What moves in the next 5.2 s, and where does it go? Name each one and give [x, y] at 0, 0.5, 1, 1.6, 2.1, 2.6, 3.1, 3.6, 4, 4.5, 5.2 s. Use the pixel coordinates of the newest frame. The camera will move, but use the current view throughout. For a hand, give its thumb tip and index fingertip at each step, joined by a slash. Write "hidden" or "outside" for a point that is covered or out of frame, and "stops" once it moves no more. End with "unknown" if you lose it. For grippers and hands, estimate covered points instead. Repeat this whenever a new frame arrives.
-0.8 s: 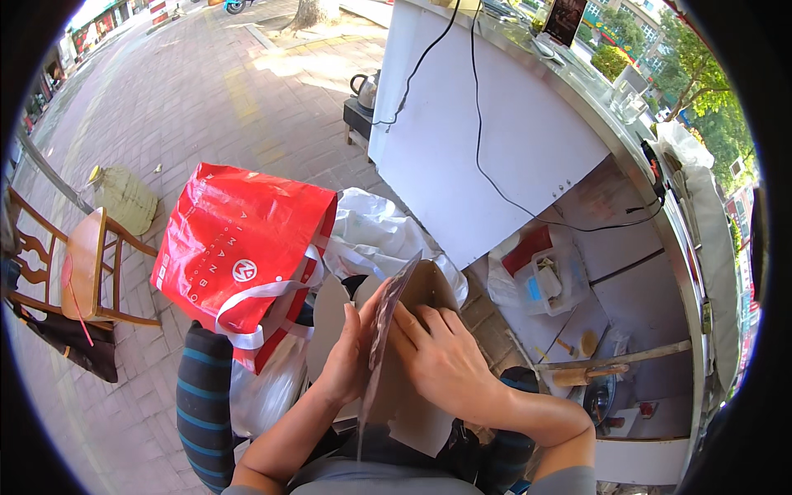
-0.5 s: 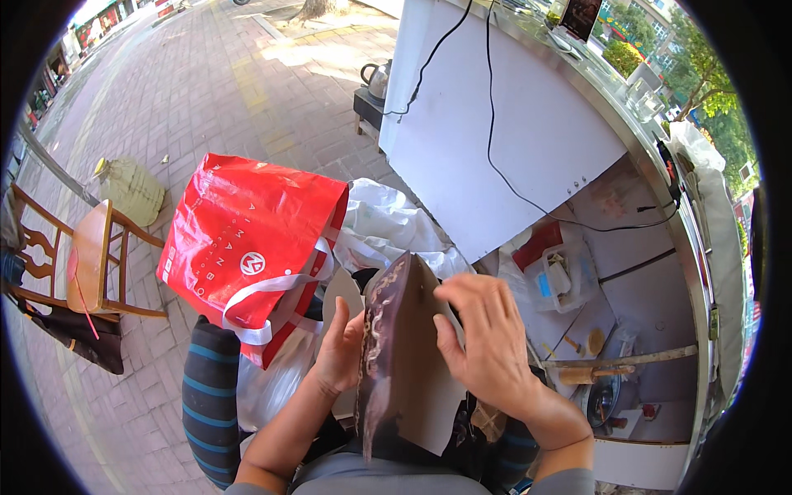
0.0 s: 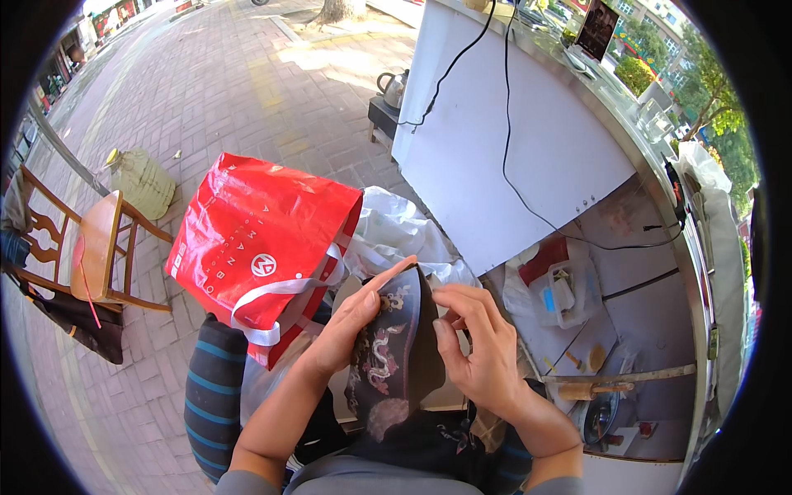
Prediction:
dark patterned cardboard box with striped flap: [391, 346] [399, 346] [398, 350] [405, 347] [389, 340] [404, 335] [403, 331] stops
black hot glue gun: [674, 184] [674, 184] [674, 184] [674, 188] [708, 175] [565, 311] [515, 371] [508, 371] [508, 369] [519, 358] [506, 369]
left hand: [373, 292]/[407, 266] [401, 351]/[415, 281] [391, 359]/[410, 293] [380, 359]/[373, 270] [388, 340]/[367, 259] [422, 335]/[385, 262] [434, 326]/[379, 272] stops
right hand: [439, 321]/[443, 299] [428, 329]/[442, 320] [414, 343]/[420, 319] [679, 187]/[685, 209] [703, 201]/[694, 204] [546, 349]/[546, 313] [513, 384]/[526, 365] [509, 387]/[526, 360] [510, 387]/[526, 360] [517, 378]/[542, 347] [514, 380]/[529, 356]

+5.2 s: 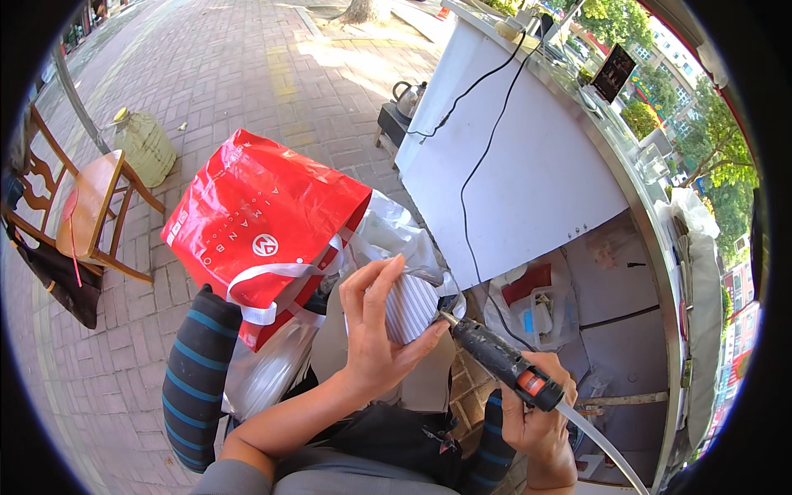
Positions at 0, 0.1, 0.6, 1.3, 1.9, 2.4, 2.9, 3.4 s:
black hot glue gun: [506, 360] [508, 356] [508, 338] [517, 338] [519, 337] [522, 328] [532, 334] [682, 221]
left hand: [433, 322]/[397, 261] [430, 322]/[395, 260] [435, 323]/[399, 262] [437, 326]/[401, 266] [441, 326]/[405, 264] [440, 327]/[407, 265] [441, 326]/[406, 264] [393, 295]/[379, 216]
right hand: [505, 378]/[523, 355] [503, 376]/[526, 348] [493, 364]/[516, 337] [504, 361]/[525, 335] [505, 362]/[526, 337] [511, 362]/[541, 329] [519, 371]/[545, 332] [675, 235]/[659, 247]

